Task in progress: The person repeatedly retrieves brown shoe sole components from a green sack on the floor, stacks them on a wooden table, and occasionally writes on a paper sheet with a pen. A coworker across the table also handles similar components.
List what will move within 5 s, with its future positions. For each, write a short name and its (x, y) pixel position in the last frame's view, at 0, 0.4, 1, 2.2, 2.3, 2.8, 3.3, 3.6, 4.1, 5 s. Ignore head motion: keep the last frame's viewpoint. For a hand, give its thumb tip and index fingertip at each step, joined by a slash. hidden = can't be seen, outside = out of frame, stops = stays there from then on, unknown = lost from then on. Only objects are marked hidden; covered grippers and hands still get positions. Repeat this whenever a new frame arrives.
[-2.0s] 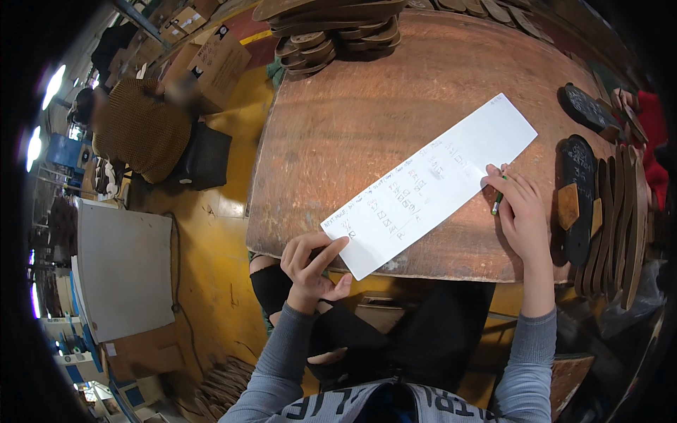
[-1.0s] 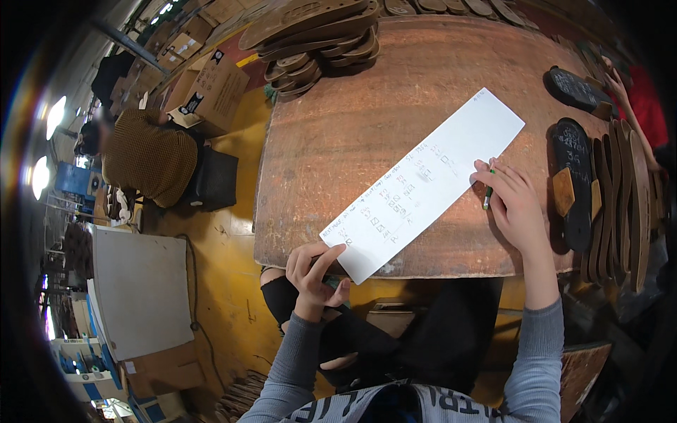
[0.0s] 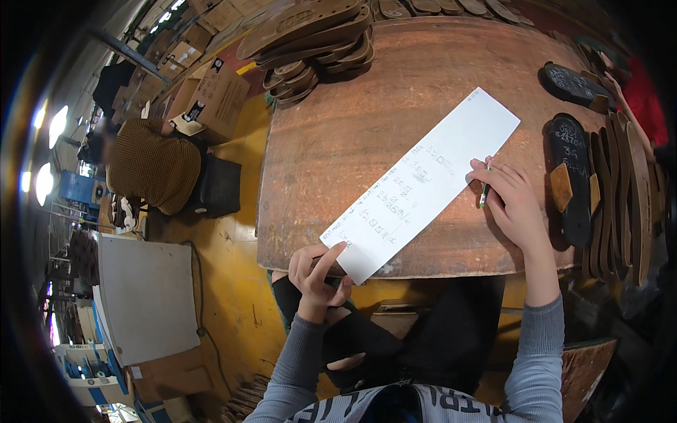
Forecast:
long white paper sheet: (420, 184) (420, 184) (420, 184) (420, 184) (420, 184) (420, 184) (424, 177) (435, 179) (438, 181) (396, 192)
green pencil with eraser: (486, 186) (487, 185) (487, 182) (483, 184) (483, 185) (483, 186) (489, 196) (493, 204) (501, 219) (376, 241)
left hand: (351, 273)/(340, 245) (349, 274)/(340, 243) (345, 272)/(342, 243) (348, 283)/(340, 246) (347, 284)/(340, 246) (348, 282)/(340, 246) (359, 269)/(325, 226) (373, 275)/(349, 222) (372, 237)/(347, 179) (371, 256)/(360, 203)
right hand: (494, 192)/(477, 175) (493, 190)/(476, 168) (489, 190)/(477, 168) (492, 192)/(474, 172) (490, 192)/(474, 172) (491, 190)/(475, 170) (484, 191)/(472, 174) (484, 190)/(475, 169) (498, 230)/(495, 197) (369, 266)/(372, 242)

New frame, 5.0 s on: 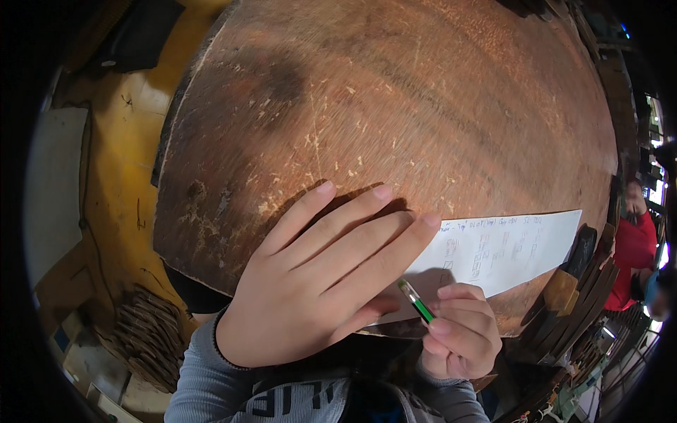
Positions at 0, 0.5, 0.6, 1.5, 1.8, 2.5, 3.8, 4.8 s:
long white paper sheet: (493, 257) (490, 267) (490, 268) stops
green pencil with eraser: (426, 314) (415, 306) (417, 307) (423, 293) (425, 291) (420, 299) (442, 287) (436, 284)
left hand: (392, 310)/(420, 225) (383, 306)/(422, 218) (383, 306)/(423, 218) (387, 310)/(423, 219) (390, 309)/(424, 219) (388, 310)/(425, 222) (383, 306)/(385, 271) (378, 301)/(369, 263)
right hand: (400, 344)/(427, 323) (388, 320)/(412, 313) (389, 321)/(412, 316) (411, 299)/(420, 284) (421, 297)/(425, 287) (412, 300)/(415, 291) (419, 288)/(433, 277) (411, 281)/(425, 272)

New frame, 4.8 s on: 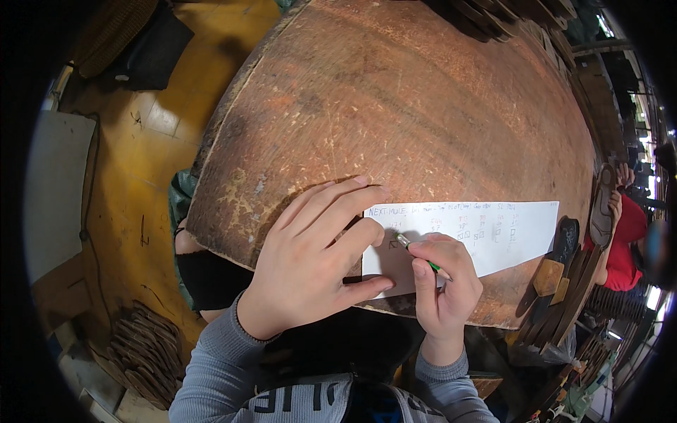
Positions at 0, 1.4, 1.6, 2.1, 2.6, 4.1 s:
long white paper sheet: (474, 241) (475, 240) (473, 241) (473, 241) (484, 245) (527, 193)
green pencil with eraser: (426, 260) (427, 266) (419, 268) (419, 267) (429, 239) (490, 273)
left hand: (378, 279)/(370, 239) (377, 277)/(376, 236) (375, 277)/(377, 235) (378, 277)/(382, 227) (370, 252)/(375, 202) (349, 208)/(353, 181)
right hand: (406, 260)/(416, 249) (410, 264)/(417, 260) (400, 267)/(407, 261) (400, 267)/(406, 259) (397, 265)/(399, 250) (464, 287)/(485, 271)

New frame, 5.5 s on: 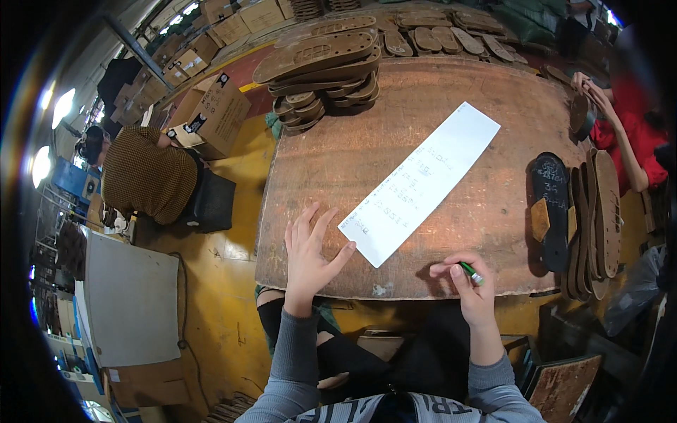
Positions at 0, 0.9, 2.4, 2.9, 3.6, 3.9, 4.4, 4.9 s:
long white paper sheet: (420, 184) (420, 184) (427, 174) (447, 90) (444, 86) (445, 87) (461, 88) (452, 84)
green pencil with eraser: (465, 269) (458, 271) hidden (448, 205) (452, 140) (451, 141) (463, 140) (445, 152)
left hand: (352, 246)/(333, 212) (358, 255)/(337, 212) (352, 254)/(339, 219) (355, 250)/(343, 221) (351, 248)/(343, 219) (342, 247)/(337, 219) (338, 243)/(336, 218) (337, 243)/(334, 218)
right hand: (452, 269)/(446, 259) (442, 268)/(441, 268) (372, 263)/(376, 230) (438, 207)/(443, 178) (453, 142)/(457, 120) (453, 143)/(455, 131) (467, 140)/(478, 129) (446, 151)/(441, 136)

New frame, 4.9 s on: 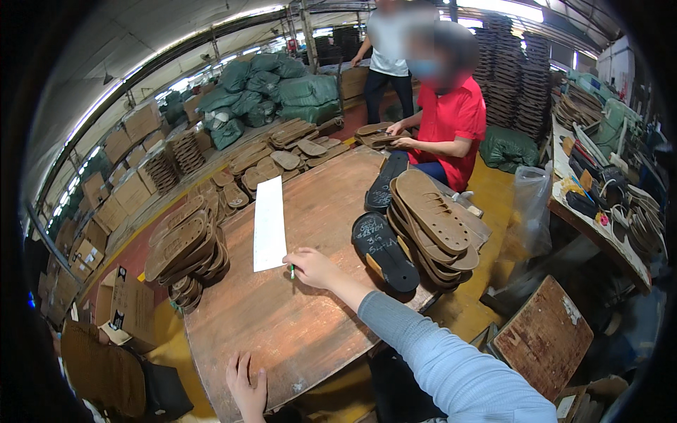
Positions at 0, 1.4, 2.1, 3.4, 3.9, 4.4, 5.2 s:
long white paper sheet: (270, 220) (294, 205) stops
green pencil with eraser: (292, 271) (284, 257) (287, 258) (284, 252) (285, 243) (287, 246) (292, 246)
left hand: (260, 373)/(247, 358) (263, 374)/(248, 359) (263, 373)/(249, 359) (225, 296)/(229, 297) (220, 298)/(226, 300) stops
right hand: (292, 270)/(283, 261) (286, 253)/(282, 249) (289, 255)/(285, 246) (290, 254)/(291, 248) (288, 248)/(291, 244) (289, 245)/(287, 241) (295, 247)/(294, 242)

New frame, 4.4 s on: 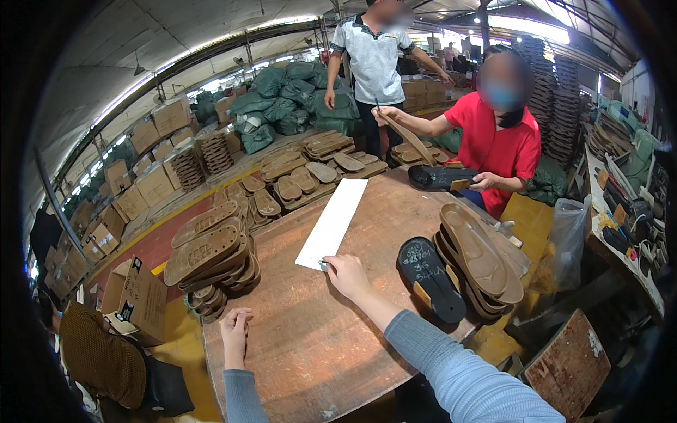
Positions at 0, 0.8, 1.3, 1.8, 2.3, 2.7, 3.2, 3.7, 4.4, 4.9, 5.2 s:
green pencil with eraser: (325, 264) (329, 264) (329, 266) (331, 261) (329, 266) (336, 261) (335, 269) (331, 264) (325, 277) (319, 291) (319, 291)
left hand: (243, 311)/(250, 313) (244, 311)/(251, 312) (243, 311)/(250, 312) (245, 310)/(252, 312) (246, 311)/(253, 312) (246, 310)/(254, 312) (246, 310)/(253, 312) (247, 310)/(254, 311) (244, 307)/(251, 308) (94, 333)/(98, 330) unknown
right hand: (327, 264)/(325, 259) (332, 265)/(331, 260) (329, 265)/(327, 260) (331, 255)/(330, 252) (328, 258)/(330, 259) (327, 259)/(332, 261) (325, 267)/(327, 266) (329, 266)/(329, 260) (308, 277)/(305, 270) outside unknown

